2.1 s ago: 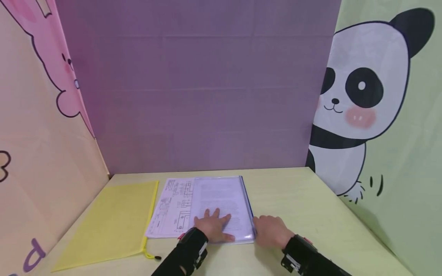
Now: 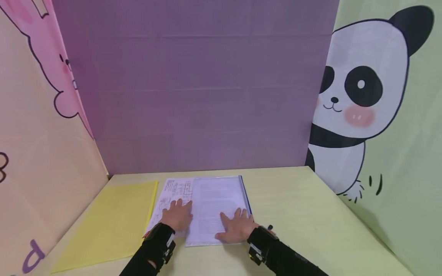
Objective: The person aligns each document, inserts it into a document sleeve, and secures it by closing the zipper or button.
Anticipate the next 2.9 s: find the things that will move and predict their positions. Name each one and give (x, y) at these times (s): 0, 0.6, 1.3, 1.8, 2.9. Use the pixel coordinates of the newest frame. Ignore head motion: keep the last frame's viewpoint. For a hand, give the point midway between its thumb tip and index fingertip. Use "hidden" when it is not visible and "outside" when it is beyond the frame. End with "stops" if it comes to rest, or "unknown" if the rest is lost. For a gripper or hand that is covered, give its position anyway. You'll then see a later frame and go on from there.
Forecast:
clear zipper sleeve with document: (219, 209) (234, 205) (257, 201) (274, 200) (288, 200)
white sheets with printed diagrams: (178, 198) (178, 198) (178, 198) (178, 198) (182, 206)
right hand: (220, 224) (236, 220) (260, 217) (278, 216) (294, 216)

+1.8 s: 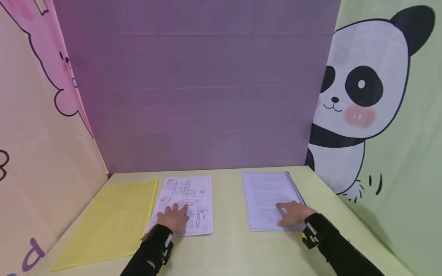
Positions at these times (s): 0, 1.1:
clear zipper sleeve with document: (274, 199) (288, 200)
right hand: (278, 215) (294, 215)

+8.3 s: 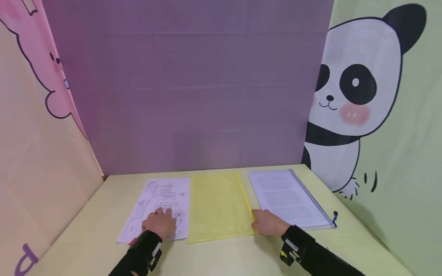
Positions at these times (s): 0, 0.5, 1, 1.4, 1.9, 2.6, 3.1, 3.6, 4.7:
yellow zipper sleeve: (219, 205) (214, 205) (210, 208) (209, 209) (209, 209) (209, 209) (209, 209) (210, 210) (215, 214)
white sheets with printed diagrams: (161, 206) (149, 209) stops
left hand: (175, 216) (176, 213) (227, 229) (225, 234) (217, 237) (217, 236) (217, 236) (216, 235) (213, 239)
right hand: (253, 223) (247, 229) (250, 238) (239, 246) (223, 257) (228, 247) (228, 244) (230, 239) (223, 250)

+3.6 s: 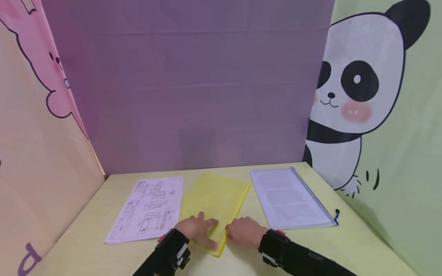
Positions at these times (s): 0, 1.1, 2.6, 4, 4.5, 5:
right hand: (231, 238) (224, 248) (235, 234) (243, 227) (244, 226) (247, 224)

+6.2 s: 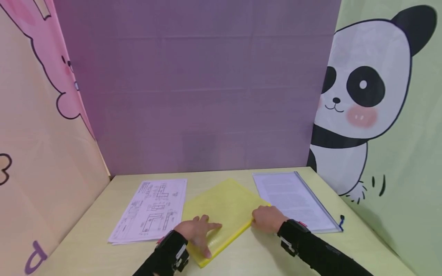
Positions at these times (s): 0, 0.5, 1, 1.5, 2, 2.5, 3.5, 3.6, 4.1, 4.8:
right hand: (257, 223) (260, 222) (262, 221) (266, 220) (268, 219) (270, 218) (279, 214) (279, 214) (279, 214) (266, 214)

